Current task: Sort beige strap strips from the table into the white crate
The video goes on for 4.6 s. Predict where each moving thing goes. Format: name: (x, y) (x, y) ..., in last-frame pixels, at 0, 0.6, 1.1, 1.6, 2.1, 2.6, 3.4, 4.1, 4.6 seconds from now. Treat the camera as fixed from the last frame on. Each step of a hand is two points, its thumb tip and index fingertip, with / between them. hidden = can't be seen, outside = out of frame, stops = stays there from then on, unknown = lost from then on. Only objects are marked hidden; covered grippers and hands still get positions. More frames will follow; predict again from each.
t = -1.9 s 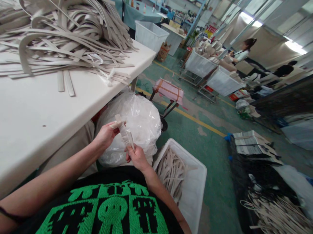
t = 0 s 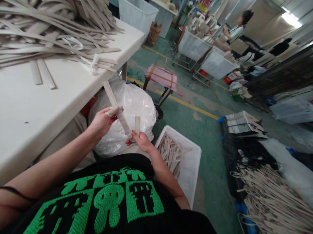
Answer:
beige strap strip: (120, 115) (153, 119) (180, 186) hidden hidden hidden hidden hidden hidden
beige strap strip: (137, 126) (189, 140) (177, 160) (165, 140) (135, 125) (129, 106) (167, 80) (150, 80) (133, 137)
clear plastic film strip: hidden hidden hidden hidden hidden (140, 96) (144, 96) (137, 83) hidden
left hand: (120, 108)/(120, 110) (132, 109)/(132, 110) (119, 120)/(118, 119) (135, 135)/(127, 137) (118, 129)/(113, 138) (123, 126)/(123, 125) (114, 139)/(115, 142) (118, 140)/(114, 142) (120, 123)/(118, 125)
right hand: (131, 133)/(126, 142) (178, 141)/(173, 143) (187, 155)/(184, 157) (158, 143)/(153, 146) (130, 131)/(124, 137) (120, 114)/(121, 119) (158, 74)/(157, 81) (145, 81)/(142, 86) (127, 143)/(128, 155)

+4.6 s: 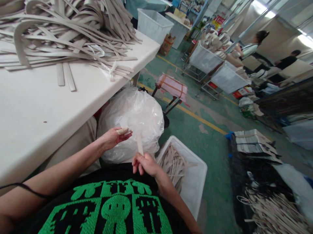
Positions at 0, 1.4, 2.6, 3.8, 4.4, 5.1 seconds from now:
beige strap strip: (140, 146) (135, 140) (134, 141) (136, 141) (136, 135) (147, 144)
left hand: (130, 130)/(127, 132) (139, 140)/(137, 145) (138, 141)/(138, 143) (140, 149)/(138, 157) (142, 152)/(137, 161) (135, 137)/(139, 147)
right hand: (134, 152)/(133, 165) (133, 150)/(128, 159) (138, 160)/(132, 166) (140, 161)/(135, 164) (138, 156)/(135, 160) (143, 142)/(136, 139)

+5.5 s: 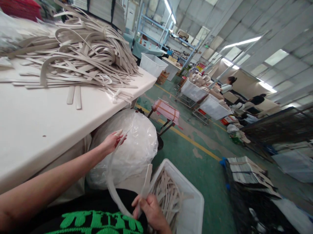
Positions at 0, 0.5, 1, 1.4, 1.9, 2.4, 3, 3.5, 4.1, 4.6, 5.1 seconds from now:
beige strap strip: (120, 205) (123, 164) (119, 160) (118, 162) (130, 169) (128, 185) (148, 181) (199, 200) (160, 197) hidden hidden
left hand: (124, 132)/(125, 133) (125, 140)/(131, 144) (117, 133)/(126, 139) (129, 149)/(127, 157) (129, 179)/(125, 187) (133, 197)/(121, 208) (134, 196)/(127, 195) (119, 150)/(119, 146) (114, 140)/(116, 135) (121, 143)/(129, 140) (125, 144)/(123, 146)
right hand: (140, 197)/(132, 205) (123, 172)/(116, 174) (117, 168)/(111, 178) (131, 160)/(131, 154) (130, 169)/(132, 166) (123, 181)/(127, 183) (164, 167)/(164, 172) (215, 194)/(218, 202) (167, 184)/(166, 184) (140, 160)/(136, 151) (140, 136)/(129, 138)

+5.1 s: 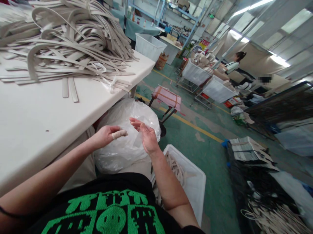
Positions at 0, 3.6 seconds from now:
right hand: (141, 123)/(130, 126) (58, 84)/(58, 84)

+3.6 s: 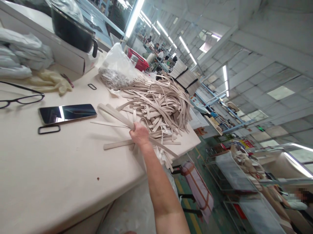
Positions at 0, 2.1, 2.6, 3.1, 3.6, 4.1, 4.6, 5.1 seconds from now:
bunch of beige straps: (134, 127) (151, 123) outside outside outside outside outside outside
right hand: (133, 131)/(133, 129) (149, 130)/(150, 131) outside unknown

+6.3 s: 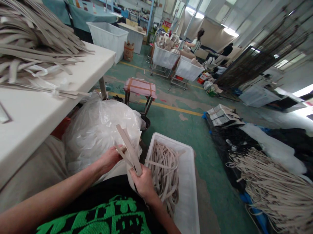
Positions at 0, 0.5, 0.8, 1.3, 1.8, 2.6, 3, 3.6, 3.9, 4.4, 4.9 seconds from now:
bunch of beige straps: (134, 161) (132, 158) (129, 158) (129, 157) (143, 137) (146, 167) (147, 161) (133, 153) (123, 152) (124, 149) (122, 152)
left hand: (132, 148)/(132, 152) (131, 151)/(131, 155) (128, 149)/(128, 152) (125, 146)/(126, 149) (125, 152)/(126, 156) (121, 131)/(125, 135) (116, 126)/(118, 126) (114, 140)/(117, 135) (109, 129)/(114, 129) (111, 139)/(114, 138) (114, 138)/(116, 141)
right hand: (131, 167)/(131, 168) (130, 165)/(130, 166) (128, 166)/(129, 168) (127, 166)/(127, 167) (132, 147)/(132, 147) (140, 186)/(140, 187) (140, 174)/(139, 178) (125, 158)/(125, 161) (116, 163)/(120, 168) (120, 158)/(124, 164) (116, 164)/(122, 171)

